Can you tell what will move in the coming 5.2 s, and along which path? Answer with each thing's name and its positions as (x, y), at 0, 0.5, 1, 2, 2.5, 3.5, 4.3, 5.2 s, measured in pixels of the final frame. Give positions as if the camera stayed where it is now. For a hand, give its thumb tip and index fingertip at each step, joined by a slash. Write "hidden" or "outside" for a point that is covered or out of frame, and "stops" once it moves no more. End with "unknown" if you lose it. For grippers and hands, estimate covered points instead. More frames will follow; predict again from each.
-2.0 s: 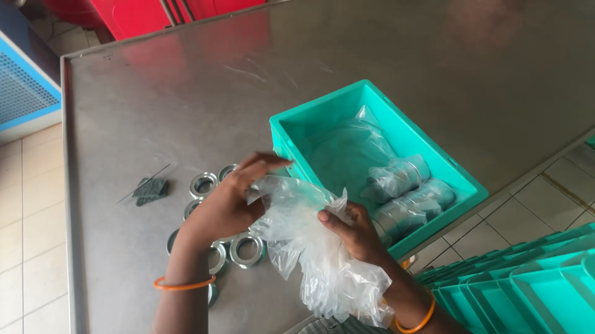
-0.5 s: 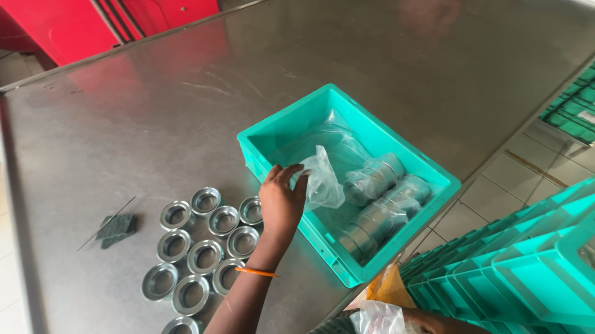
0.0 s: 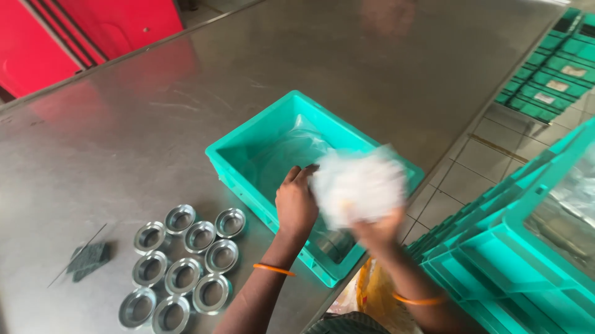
bundle of crumpled clear plastic bags: (359, 187) (318, 220) (317, 210) (320, 175) (322, 186) (322, 179) (332, 188) (324, 190)
left hand: (307, 183)/(314, 168) (316, 186)/(315, 183) (299, 194)/(312, 167) (313, 179)/(316, 176) (324, 222)/(319, 201) (312, 201)/(312, 190) (307, 191)/(304, 177) (313, 186)/(310, 183)
right hand: (362, 209)/(387, 175) (315, 245)/(317, 212) (312, 227)/(321, 191) (331, 203)/(318, 186) (338, 181)/(349, 152) (337, 194)/(331, 161) (332, 185)/(328, 175) (324, 199)/(329, 175)

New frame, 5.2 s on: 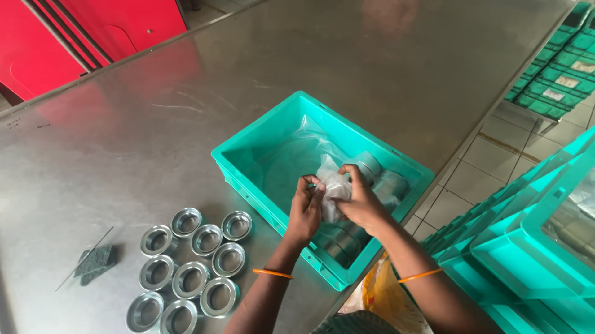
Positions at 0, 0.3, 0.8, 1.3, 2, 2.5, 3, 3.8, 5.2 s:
bundle of crumpled clear plastic bags: (332, 188) (321, 169) (322, 177) (290, 135) stops
shiny metal ring: hidden hidden hidden hidden hidden (291, 188) (250, 233) (259, 238) (211, 221)
shiny metal ring: hidden hidden hidden hidden hidden (351, 184) (351, 184) (332, 177) (220, 268)
bunch of clear plastic wrappers: hidden hidden hidden hidden hidden hidden (251, 227) (347, 206) (262, 311)
left hand: (322, 186)/(319, 182) (326, 190)/(323, 191) (314, 193)/(313, 195) (305, 196)/(309, 190) (298, 182)/(294, 176) (260, 180)/(285, 159) (216, 230)/(237, 201) (277, 243)/(261, 238) (167, 286)/(202, 246)
right hand: (333, 198)/(338, 174) (333, 170)/(339, 169) (323, 192)/(329, 174) (314, 184)/(321, 167) (323, 197)/(322, 197) (291, 180)/(291, 169) (259, 186)/(263, 205) (335, 186)/(324, 179) (230, 288)/(233, 263)

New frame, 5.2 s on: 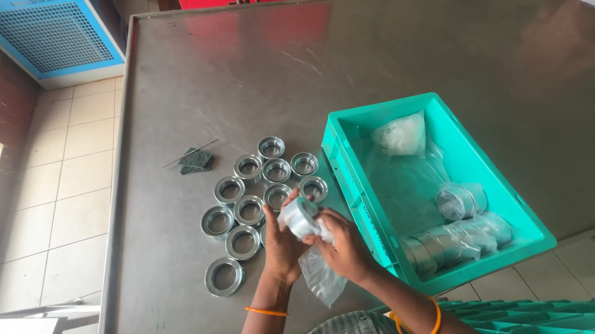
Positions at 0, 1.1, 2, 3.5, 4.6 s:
shiny metal ring: (299, 217) (306, 208) (309, 195) stops
shiny metal ring: (454, 202) (432, 194) (315, 244) (314, 225) (295, 222)
shiny metal ring: (474, 198) (474, 198) (474, 198) (450, 187) (293, 253)
bunch of clear plastic wrappers: (323, 274) (453, 225) (351, 299) (471, 211) (332, 303)
left hand: (261, 207)/(294, 190) (317, 222)/(309, 208) (285, 236)/(318, 225) (325, 232)/(322, 207) (250, 251)/(283, 225)
right hand: (305, 238)/(314, 220) (431, 201)/(419, 190) (308, 269)/(312, 238) (446, 190)/(446, 180) (303, 272)/(301, 250)

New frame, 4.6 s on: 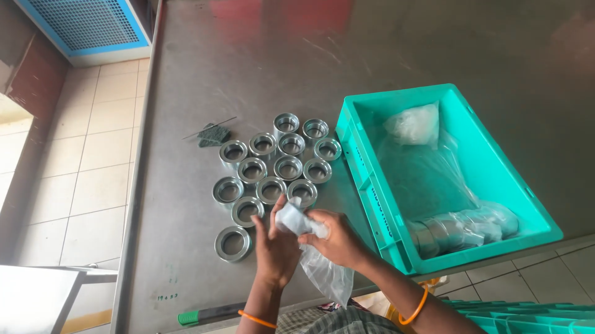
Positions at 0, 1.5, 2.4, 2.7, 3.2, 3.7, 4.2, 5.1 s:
shiny metal ring: (293, 219) (260, 225) (246, 216) stops
shiny metal ring: (420, 239) (400, 202) (401, 191) (332, 195) (302, 213) (300, 228) (289, 218) (277, 211)
shiny metal ring: hidden hidden hidden hidden (410, 231) (406, 222) (403, 215) (352, 199)
bunch of clear plastic wrappers: (327, 271) (437, 233) (432, 228) (377, 243) (336, 254) (347, 224) (431, 258) (388, 249)
left hand: (252, 216)/(286, 196) (284, 229)/(267, 191) (388, 229)/(377, 195) (307, 182)/(342, 166) (252, 200)/(299, 190) (280, 215)/(299, 212) (302, 233)/(293, 223) (306, 197)/(342, 183)
right hand: (301, 240)/(301, 219) (397, 216)/(389, 206) (414, 196)/(407, 178) (362, 205)/(356, 178) (315, 235)/(315, 210) (358, 202)/(361, 189) (400, 230)/(402, 218) (377, 196)/(375, 183)

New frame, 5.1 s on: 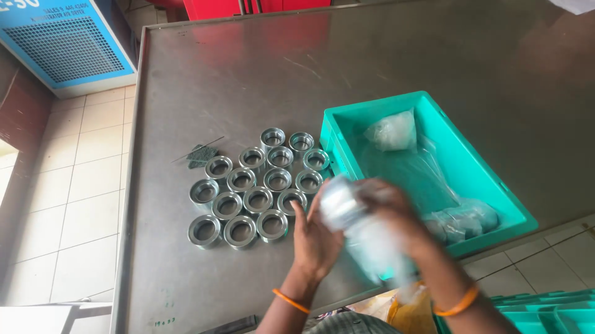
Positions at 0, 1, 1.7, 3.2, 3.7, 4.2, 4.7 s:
shiny metal ring: (339, 202) (302, 230) (250, 270) (218, 263) stops
shiny metal ring: hidden (398, 228) (403, 221) (297, 224) (301, 215) (310, 220) (309, 218)
shiny metal ring: hidden (413, 221) (413, 221) (413, 221) (413, 221) (413, 221) (400, 229)
bunch of clear plastic wrappers: (377, 249) (336, 242) (422, 242) (325, 256) (329, 237) (450, 217) (425, 250)
left hand: (296, 204)/(330, 189) (271, 211)/(304, 208) (249, 262)/(246, 248) (268, 209)/(307, 202) (273, 205)/(308, 199) (318, 221)/(317, 205) (331, 221)/(317, 199)
right hand: (363, 199)/(361, 188) (331, 214)/(338, 206) (406, 224)/(401, 221) (305, 233)/(301, 222) (313, 217)/(321, 214) (420, 182)/(426, 166) (403, 234)/(400, 231)

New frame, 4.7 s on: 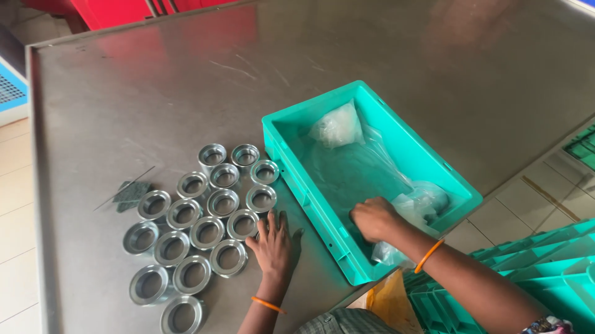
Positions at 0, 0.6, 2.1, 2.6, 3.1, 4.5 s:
shiny metal ring: (276, 232) (260, 219) stops
shiny metal ring: (370, 227) (299, 240) (269, 244) (263, 242) (265, 230) (252, 219)
shiny metal ring: hidden hidden (384, 204) (368, 207) (373, 201) (248, 268)
bunch of clear plastic wrappers: (398, 239) (366, 269) (426, 206) (402, 213) (419, 214) (267, 263)
left hand: (299, 232)/(280, 212) (262, 233)/(293, 201) (285, 247)/(274, 252) (280, 254)/(270, 248) (282, 242)/(271, 228) (206, 261)/(252, 244)
right hand: (374, 228)/(370, 225) (324, 228)/(309, 209) (385, 212)/(390, 183) (375, 215)/(361, 211) (385, 209)/(380, 194) (260, 292)/(262, 263)

